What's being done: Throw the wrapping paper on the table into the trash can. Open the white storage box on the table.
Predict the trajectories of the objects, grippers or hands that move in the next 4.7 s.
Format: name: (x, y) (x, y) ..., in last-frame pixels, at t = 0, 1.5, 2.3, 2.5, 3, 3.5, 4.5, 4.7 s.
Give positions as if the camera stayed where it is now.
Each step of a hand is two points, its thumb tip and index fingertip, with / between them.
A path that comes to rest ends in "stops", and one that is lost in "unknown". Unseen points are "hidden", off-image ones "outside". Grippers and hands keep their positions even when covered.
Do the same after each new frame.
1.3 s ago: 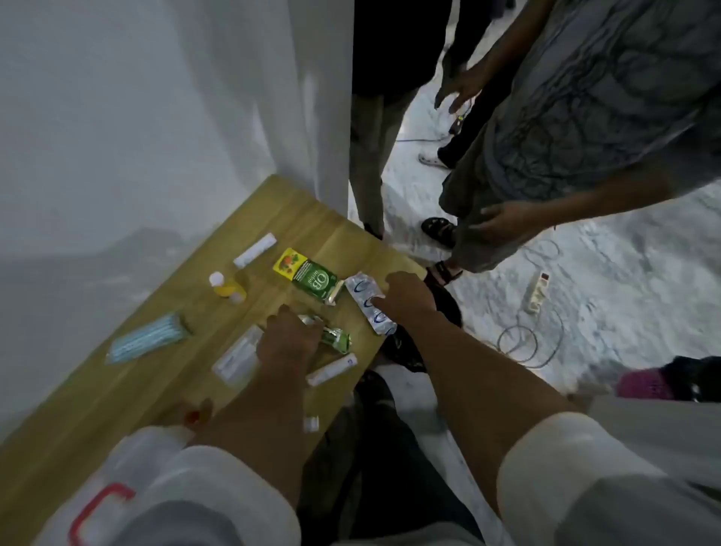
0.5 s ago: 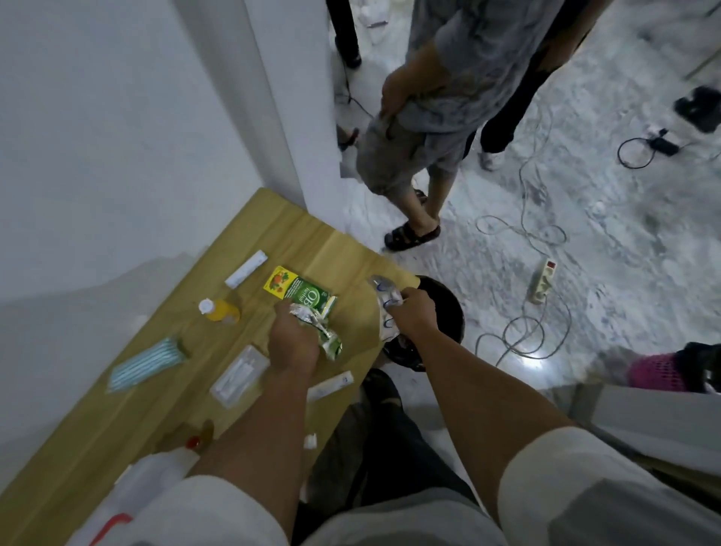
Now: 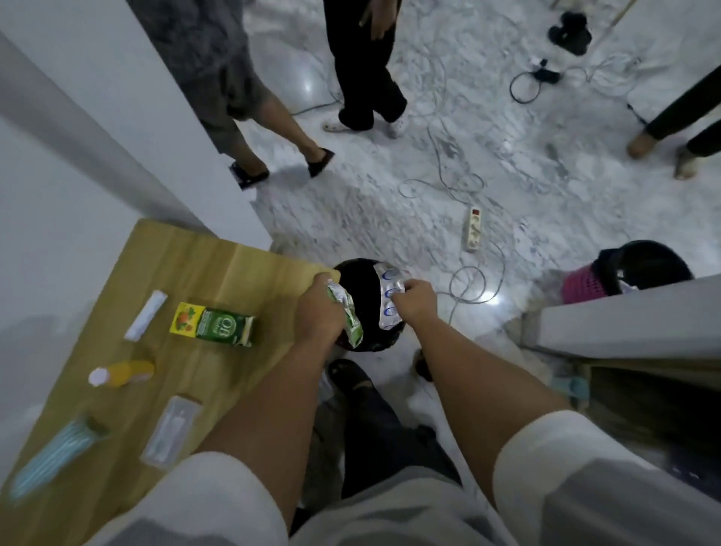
left hand: (332, 303)/(330, 274) (14, 460)/(1, 467) outside outside outside outside outside outside
right hand: (397, 299)/(404, 305) (71, 391)/(93, 340) outside outside outside outside outside outside/(53, 544)

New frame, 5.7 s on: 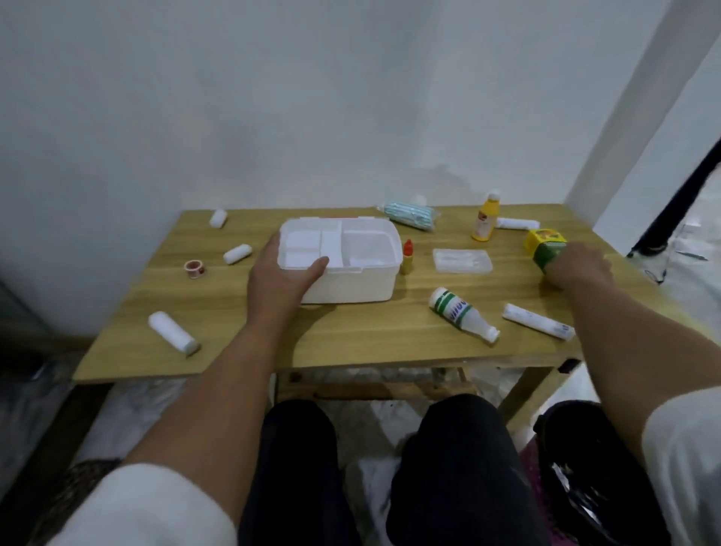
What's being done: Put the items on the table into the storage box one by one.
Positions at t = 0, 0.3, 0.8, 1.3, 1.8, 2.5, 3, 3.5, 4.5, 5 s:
green and yellow carton: (546, 249) (520, 230) (455, 219) (383, 226) (361, 246) (345, 251) (353, 256) stops
clear flat plastic case: (462, 261) (462, 261) (462, 261) (462, 261) (462, 261) (462, 261) (462, 261) (462, 261) (373, 222) (357, 244)
right hand: (545, 282)/(574, 260) (531, 256)/(547, 247) (473, 237)/(484, 213) (406, 233)/(400, 210) (367, 255)/(363, 227) (343, 264)/(336, 251) (373, 223)/(377, 206) (469, 266)/(464, 241) (397, 235)/(392, 204) (370, 260)/(368, 228)

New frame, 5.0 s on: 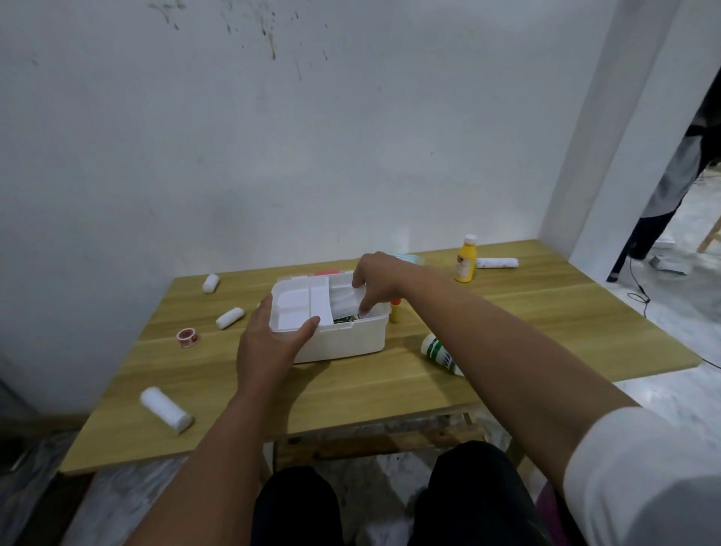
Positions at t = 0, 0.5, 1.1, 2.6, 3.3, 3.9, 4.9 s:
pack of blue face masks: (410, 259) (410, 259) (410, 259) (394, 248) (367, 295) stops
left hand: (318, 318)/(273, 293) (318, 319)/(273, 291) (318, 319)/(273, 291) (317, 309)/(274, 286) (320, 309)/(275, 287) (323, 310)/(281, 285) (323, 320)/(296, 276)
right hand: (361, 314)/(357, 282) (343, 318)/(340, 295) (337, 316)/(338, 289) (411, 261)/(416, 255) (391, 287)/(379, 276) (379, 294)/(369, 281) (378, 292)/(365, 281)

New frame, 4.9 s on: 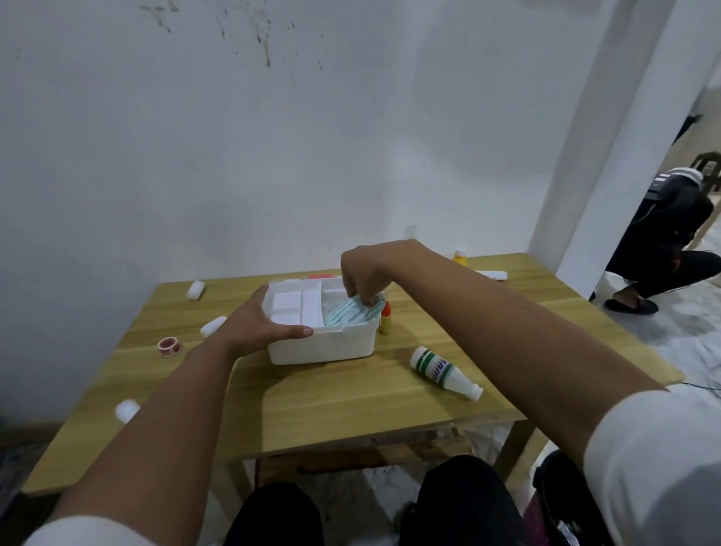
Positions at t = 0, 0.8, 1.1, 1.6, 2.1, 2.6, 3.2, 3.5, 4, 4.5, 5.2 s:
pack of blue face masks: (354, 311) (331, 323) (332, 318) (333, 309) stops
small red-capped bottle: (385, 317) (385, 317) (385, 317) (385, 317) (383, 317) (372, 264) (359, 300) (352, 318) stops
yellow bottle with white cap: (461, 259) (461, 259) (461, 259) (461, 259) (461, 259) (461, 259) (461, 259) (461, 259) (456, 277) (449, 279) (355, 283)
right hand: (368, 303)/(355, 292) (337, 323)/(327, 322) (335, 325)/(328, 322) (393, 273)/(383, 272) (388, 314)/(384, 306) (380, 260)/(377, 255) (356, 316)/(352, 314) (353, 313)/(357, 302) (451, 253)/(452, 236) (450, 265)/(453, 249) (348, 276)/(351, 262)

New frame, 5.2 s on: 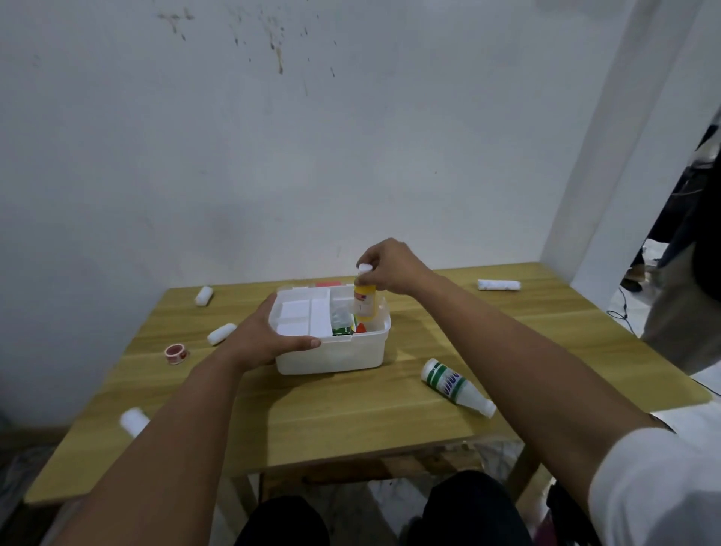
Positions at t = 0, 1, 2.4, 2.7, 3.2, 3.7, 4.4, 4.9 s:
white first-aid storage box with hinged lid: (330, 329) (333, 332) (331, 329) (331, 331) (330, 329) (331, 331) (343, 329) (356, 312)
white bottle with green label: (457, 387) (468, 403) (393, 262) (368, 300) (374, 313) (387, 307) stops
long white wrapped roll: (508, 382) (508, 382) (508, 382) (508, 382) (508, 382) (508, 382) (522, 341) (483, 298)
left hand: (319, 340)/(296, 294) (326, 344)/(296, 299) (323, 340)/(298, 295) (322, 340)/(296, 295) (326, 340)/(296, 294) (327, 343)/(298, 297) (343, 339)/(316, 294) (348, 327)/(334, 277)
right hand: (358, 284)/(361, 271) (449, 391)/(467, 372) (384, 263)/(396, 250) (362, 306)/(367, 284) (362, 317)/(362, 294) (411, 284)/(421, 286) (522, 353)/(523, 337) (474, 298)/(486, 287)

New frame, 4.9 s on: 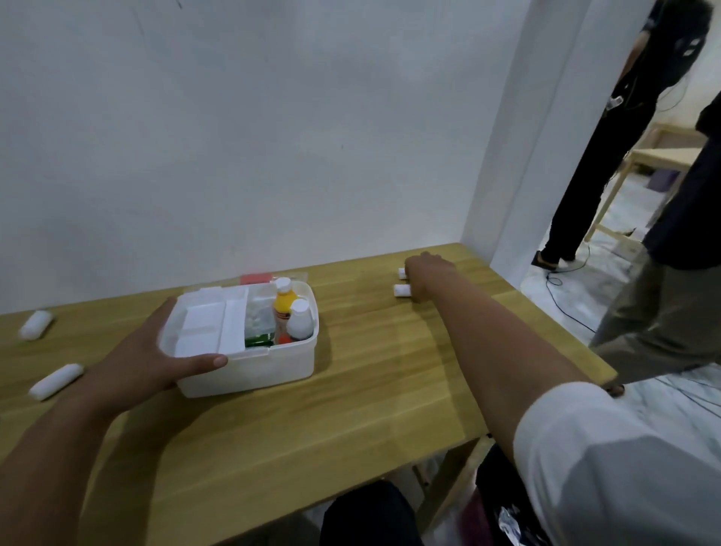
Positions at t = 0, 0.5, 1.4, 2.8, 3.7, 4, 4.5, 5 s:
long white wrapped roll: (404, 290) (396, 283) (305, 299) hidden (310, 317) stops
long white wrapped roll: (403, 274) (391, 272) (297, 290) hidden (313, 310) stops
small white gauze roll: (55, 382) (55, 382) (55, 382) (55, 382) (69, 373) (57, 360) (63, 324) (82, 322)
small white gauze roll: (36, 325) (36, 325) (36, 325) (36, 325) (36, 325) (36, 325) (44, 314) (69, 319)
left hand: (225, 363)/(210, 292) (222, 363)/(202, 291) (239, 355)/(201, 303) (238, 357)/(200, 302) (75, 371)/(50, 362) (61, 352)/(32, 348) (66, 320)/(41, 336) (92, 320)/(66, 332)
right hand: (394, 292)/(407, 277) (396, 281)/(407, 284) (297, 287)/(314, 274) (293, 308)/(297, 309) (269, 355)/(298, 275) (271, 356)/(296, 274) (273, 346)/(299, 271) (282, 344)/(302, 277)

